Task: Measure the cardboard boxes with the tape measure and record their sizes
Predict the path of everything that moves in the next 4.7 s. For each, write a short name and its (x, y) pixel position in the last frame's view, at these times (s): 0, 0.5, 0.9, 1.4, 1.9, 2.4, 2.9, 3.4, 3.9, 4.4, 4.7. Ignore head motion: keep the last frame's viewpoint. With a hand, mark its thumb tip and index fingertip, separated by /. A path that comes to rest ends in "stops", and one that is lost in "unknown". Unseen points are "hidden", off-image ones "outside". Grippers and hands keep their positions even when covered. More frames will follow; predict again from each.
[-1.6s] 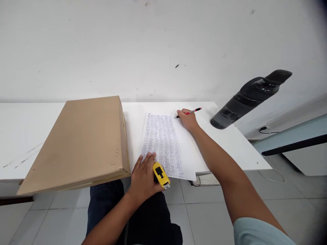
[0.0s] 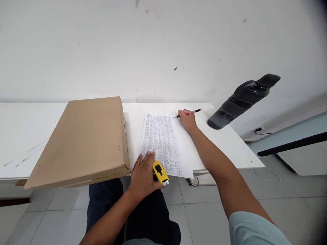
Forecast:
yellow tape measure: (160, 173) (161, 173) (161, 173) (162, 173) (165, 176) outside (96, 244) (156, 151) (133, 147) (146, 178) (119, 238)
red and black pen: (189, 113) (188, 113) (189, 113) (189, 114) (190, 116) (160, 133) stops
left hand: (163, 178)/(157, 154) (165, 178)/(157, 154) (166, 178)/(157, 154) (166, 179)/(157, 155) (171, 189)/(159, 160) outside outside outside (33, 197)/(35, 177) (0, 230)/outside outside
right hand: (179, 111)/(183, 117) (178, 113)/(184, 118) (178, 113)/(185, 117) (180, 113)/(185, 118) (181, 113)/(180, 119) (160, 140)/(157, 129) outside/(97, 224) (160, 156)/(168, 126) (136, 150)/(140, 126) (153, 175)/(153, 143) outside/(118, 209)

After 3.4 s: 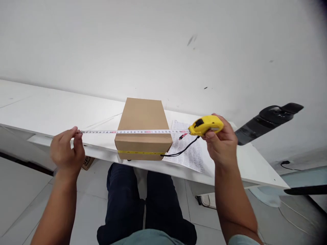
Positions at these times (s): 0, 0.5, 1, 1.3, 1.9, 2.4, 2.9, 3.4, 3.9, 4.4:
yellow tape measure: (206, 126) (182, 127) (194, 144) (169, 180) (188, 150) (202, 149) (169, 164) (188, 127) (190, 128) (164, 169)
cardboard box with yellow tape: (144, 129) (144, 129) (144, 129) (144, 129) (141, 124) (137, 130) stops
left hand: (82, 135)/(76, 130) (116, 143)/(118, 132) (101, 154)/(104, 153) (160, 190)/(154, 195) (167, 137)/(159, 118) (105, 142)/(105, 133) (141, 170)/(150, 171) (80, 138)/(81, 129) (94, 144)/(96, 139) (153, 177)/(153, 182)
right hand: (204, 133)/(210, 118) (181, 131)/(182, 118) (195, 147)/(193, 130) (175, 188)/(167, 164) (191, 149)/(186, 147) (210, 151)/(200, 142) (170, 179)/(168, 156) (190, 130)/(193, 119) (193, 134)/(198, 120) (168, 175)/(175, 145)

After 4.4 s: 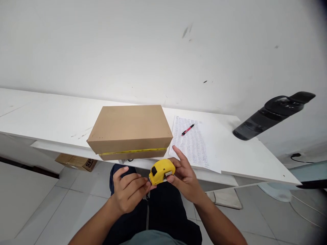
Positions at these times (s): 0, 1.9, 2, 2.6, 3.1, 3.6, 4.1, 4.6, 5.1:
yellow tape measure: (162, 171) (151, 161) (160, 165) (209, 139) (197, 120) (205, 122) (188, 188) (181, 198) (198, 177)
cardboard box with yellow tape: (131, 132) (152, 125) stops
red and black pen: (188, 129) (188, 129) (188, 129) (188, 129) (188, 129) (188, 129) (188, 129) (188, 129) (187, 120)
handwritten sheet of paper: (193, 142) (193, 142) (193, 142) (193, 142) (193, 142) (193, 142) (193, 142) (193, 142) (202, 138)
left hand: (151, 180)/(151, 185) (120, 96)/(122, 95) (114, 108)/(113, 98) (110, 158)/(107, 163) (123, 149)/(119, 145) (132, 146)/(126, 140) unknown
right hand: (167, 178)/(173, 145) (145, 171)/(159, 152) (157, 177)/(171, 156) (236, 135)/(221, 122) (209, 118)/(202, 111) (220, 122)/(215, 112) (200, 189)/(187, 179) (192, 165)/(184, 160) (199, 122)/(194, 120)

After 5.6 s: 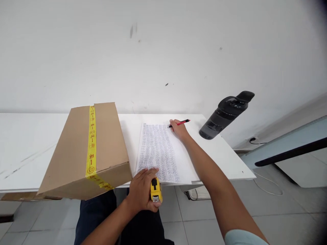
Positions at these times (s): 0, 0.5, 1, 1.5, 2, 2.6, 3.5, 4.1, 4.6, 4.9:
yellow tape measure: (156, 191) (156, 190) (157, 191) (158, 191) (158, 192) (158, 192) (153, 218) outside (127, 209) (135, 146)
red and black pen: (179, 122) (179, 123) (180, 123) (179, 124) (179, 124) (179, 124) (167, 139) (157, 139) stops
left hand: (162, 206)/(159, 175) (162, 203)/(158, 176) (164, 210)/(159, 176) (165, 210)/(159, 176) (164, 208)/(160, 176) (166, 211)/(160, 175) (160, 243)/(159, 200) outside outside outside
right hand: (170, 120)/(171, 126) (171, 121)/(175, 127) (172, 121)/(176, 127) (172, 122)/(177, 128) (173, 122)/(177, 128) (174, 122)/(179, 127) (176, 129)/(174, 126) outside/(101, 235) (139, 214)/(144, 163) (144, 145)/(149, 123)

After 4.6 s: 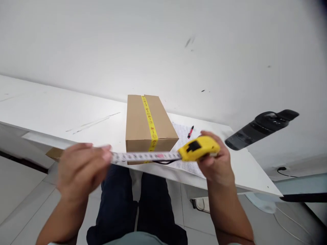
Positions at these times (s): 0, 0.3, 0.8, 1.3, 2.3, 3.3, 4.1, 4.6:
yellow tape measure: (199, 148) (194, 122) (188, 123) (185, 170) (197, 153) (188, 163) (193, 128) (187, 170)
cardboard box with yellow tape: (149, 127) (149, 127) (149, 127) (149, 127) (138, 122) (135, 133) stops
left hand: (107, 155)/(110, 154) (99, 131)/(103, 127) (128, 141)/(130, 131) (142, 180)/(150, 185) (143, 145)/(148, 137) unknown
right hand: (201, 157)/(201, 133) (195, 125)/(197, 112) (189, 128)/(191, 114) (189, 179)/(185, 158) (200, 152)/(199, 154) (190, 172)/(196, 151) (194, 132)/(198, 119) (191, 179)/(191, 154)

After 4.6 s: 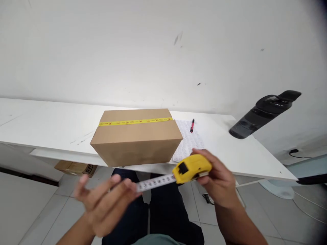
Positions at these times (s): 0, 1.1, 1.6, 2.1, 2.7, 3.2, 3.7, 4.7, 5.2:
yellow tape measure: (192, 168) (161, 231) (166, 188) (218, 159) (200, 146) (191, 192) (199, 210) (179, 155) (177, 156)
cardboard box with yellow tape: (137, 136) (149, 156) (151, 135) stops
red and black pen: (192, 125) (192, 125) (192, 125) (192, 125) (192, 125) (192, 125) (192, 125) (199, 130) (210, 124)
handwritten sheet of paper: (191, 140) (191, 140) (191, 140) (191, 140) (191, 140) (191, 140) (191, 140) (187, 141) (183, 141)
left hand: (127, 181)/(131, 189) (113, 111)/(118, 110) unknown
right hand: (197, 176)/(194, 151) outside/(152, 209) (174, 195)/(165, 166) (224, 167)/(230, 148) (201, 152)/(205, 134) (204, 201)/(195, 179) (220, 172)/(203, 166) (195, 127)/(193, 126) (197, 120)/(197, 128)

